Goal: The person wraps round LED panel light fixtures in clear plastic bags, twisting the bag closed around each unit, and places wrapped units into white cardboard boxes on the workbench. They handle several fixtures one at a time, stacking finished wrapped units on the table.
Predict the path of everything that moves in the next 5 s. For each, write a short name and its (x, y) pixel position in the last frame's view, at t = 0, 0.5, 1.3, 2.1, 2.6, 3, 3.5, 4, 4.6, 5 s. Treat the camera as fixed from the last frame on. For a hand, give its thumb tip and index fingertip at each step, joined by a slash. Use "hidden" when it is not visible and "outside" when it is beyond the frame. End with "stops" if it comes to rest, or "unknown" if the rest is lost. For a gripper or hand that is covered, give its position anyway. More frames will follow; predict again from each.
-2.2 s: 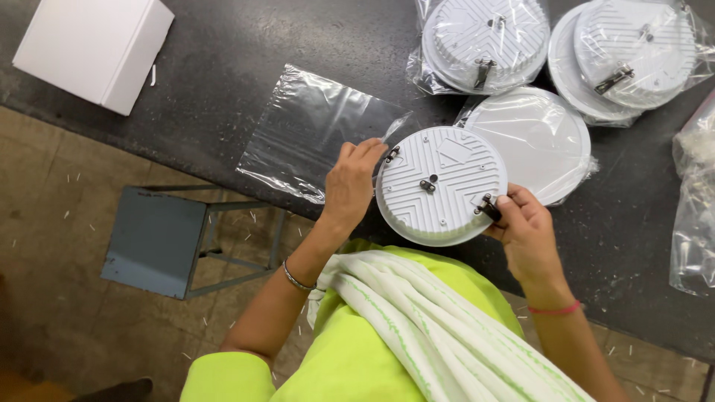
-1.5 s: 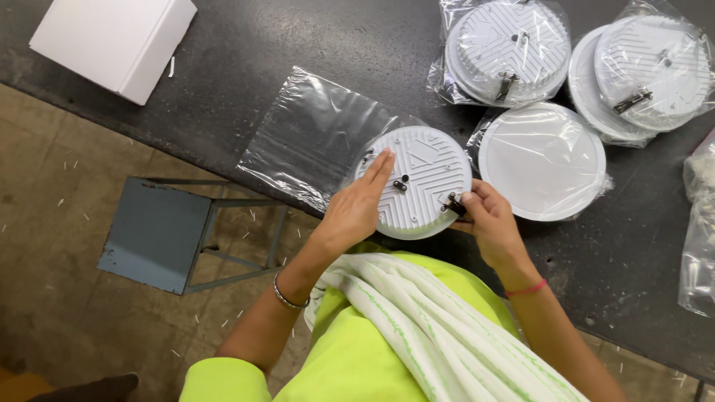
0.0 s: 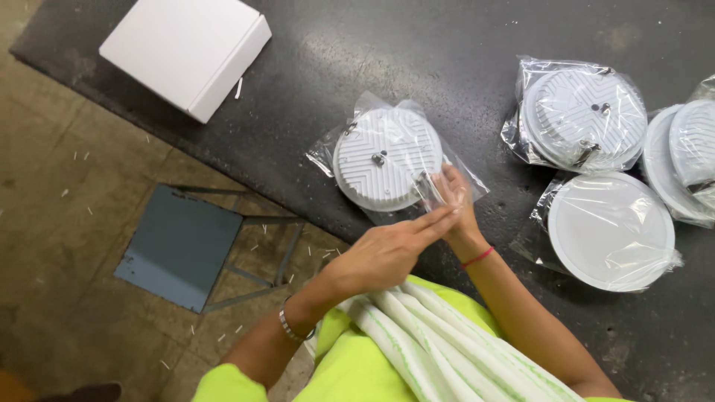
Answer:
round white LED fixture: (388, 157) (386, 157) (536, 301) (551, 313) (548, 314) (546, 311) (571, 325) (541, 313) (619, 326) (612, 245)
clear plastic bag: (391, 156) (390, 158) (532, 276) (554, 301) (554, 300) (548, 305) (575, 320) (543, 306) (622, 327) (613, 245)
left hand: (411, 257)/(456, 212) (407, 214)/(415, 200) (498, 217)/(506, 228) (575, 270)/(559, 253) (578, 297)/(579, 246) (558, 282)/(581, 276) (627, 330)/(609, 292) (535, 271)/(544, 263) (521, 218)/(523, 214) (538, 224)/(529, 210)
right hand: (443, 177)/(435, 166) (434, 177)/(424, 166) (590, 286)/(573, 258) (583, 272)/(579, 244) (578, 275)/(575, 252) (577, 272)/(579, 261) (573, 271)/(576, 260) (568, 278)/(565, 266) (651, 382)/(680, 360) (605, 309)/(620, 311)

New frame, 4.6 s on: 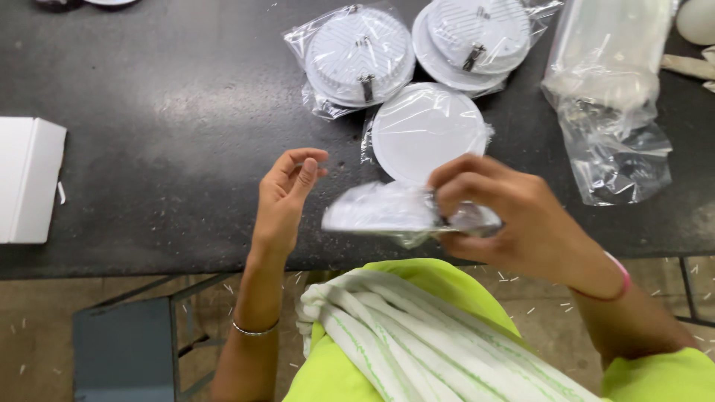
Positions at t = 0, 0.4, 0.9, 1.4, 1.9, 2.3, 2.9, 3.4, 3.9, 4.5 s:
round white LED fixture: (408, 212) (432, 143) (424, 133) (426, 129) (416, 122) (428, 115) stops
clear plastic bag: (408, 212) (432, 143) (424, 133) (426, 129) (416, 122) (424, 119) stops
clear plastic bag: (617, 154) (617, 154) (617, 154) (617, 154) (617, 154) (616, 154) (469, 187) (309, 204) (239, 206) (135, 197)
left hand: (320, 167)/(330, 162) (366, 160)/(367, 151) (408, 162)/(364, 138) (441, 163)/(386, 130) (417, 154)/(374, 116) (469, 184)/(450, 118) (380, 134)/(380, 127) (276, 142)/(266, 138) (113, 179)/(125, 185) outside
right hand: (446, 243)/(440, 214) (445, 199)/(447, 195) (471, 97)/(478, 84) (431, 74)/(440, 47) (447, 81)/(457, 50) (579, 185)/(588, 163) (603, 126)/(607, 120) (296, 123)/(289, 82) (237, 104)/(233, 110) (95, 76)/(119, 83)

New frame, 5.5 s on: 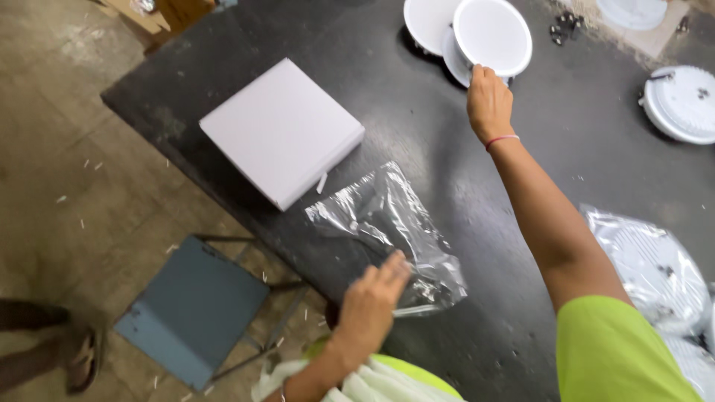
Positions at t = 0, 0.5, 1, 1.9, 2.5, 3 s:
clear plastic bag: (389, 238) (392, 229) (392, 223) (394, 260) (395, 248) (393, 260)
round white LED fixture: (493, 36) (496, 24) (484, 130) (463, 317) (423, 271) (387, 241)
left hand: (388, 292)/(403, 268) (396, 288)/(413, 265) (401, 292)/(424, 254) (433, 352)/(460, 302) (432, 343)/(462, 302) (395, 363)/(411, 298)
right hand: (476, 79)/(476, 75) (492, 27)/(500, 14) unknown

